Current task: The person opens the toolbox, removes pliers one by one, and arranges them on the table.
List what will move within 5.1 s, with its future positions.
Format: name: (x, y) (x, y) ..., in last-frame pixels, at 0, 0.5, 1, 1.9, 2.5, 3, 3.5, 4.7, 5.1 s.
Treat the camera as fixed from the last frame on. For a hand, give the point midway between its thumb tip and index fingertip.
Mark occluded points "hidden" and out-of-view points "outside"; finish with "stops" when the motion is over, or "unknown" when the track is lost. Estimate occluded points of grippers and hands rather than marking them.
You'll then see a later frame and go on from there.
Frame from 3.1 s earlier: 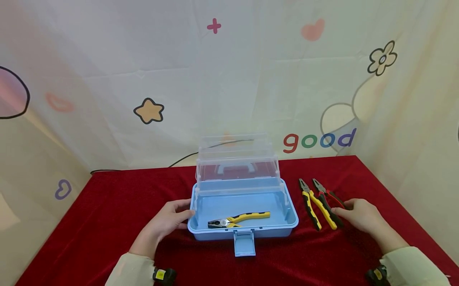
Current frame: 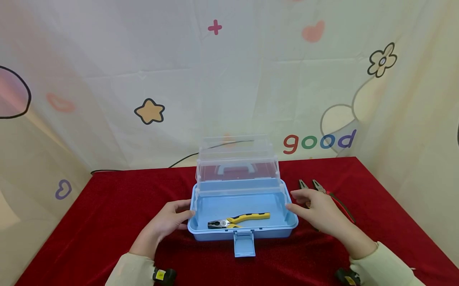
yellow and black pliers: (237, 222) (237, 222) (237, 222) (237, 222) (237, 222) (237, 221) (239, 216) (242, 213) (244, 212)
right hand: (287, 196) (279, 197) (268, 202) (254, 209) (256, 214) (258, 217) (257, 215) (260, 210) (259, 206)

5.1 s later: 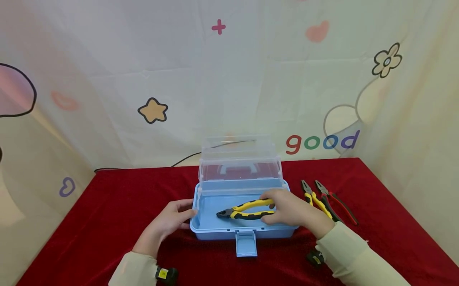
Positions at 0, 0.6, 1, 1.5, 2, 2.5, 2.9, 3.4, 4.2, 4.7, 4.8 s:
yellow and black pliers: (246, 211) (251, 211) (255, 211) (258, 210) (264, 210) (268, 206) (277, 201) (289, 196) (305, 194) (313, 192) (316, 191)
right hand: (261, 206) (264, 206) (267, 207) (274, 207) (280, 207) (287, 205) (296, 203) (306, 200) (321, 200) (328, 199) (331, 198)

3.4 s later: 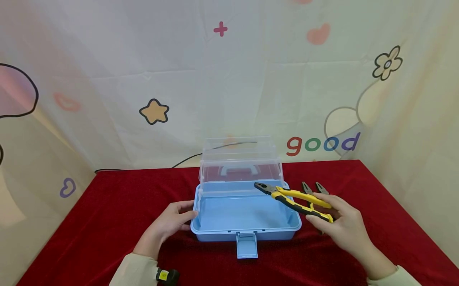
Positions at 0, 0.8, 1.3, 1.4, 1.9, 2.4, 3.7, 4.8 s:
yellow and black pliers: (290, 198) (306, 195) (314, 194) (317, 193) (330, 191) (339, 190) (355, 191) (356, 195)
right hand: (307, 202) (322, 201) (329, 200) (332, 200) (343, 198) (351, 197) (364, 197) (360, 195)

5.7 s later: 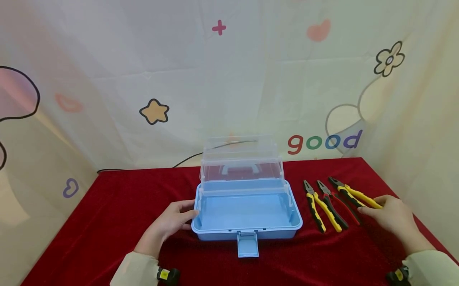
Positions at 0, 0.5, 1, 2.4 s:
right hand: (360, 200) (357, 208) stops

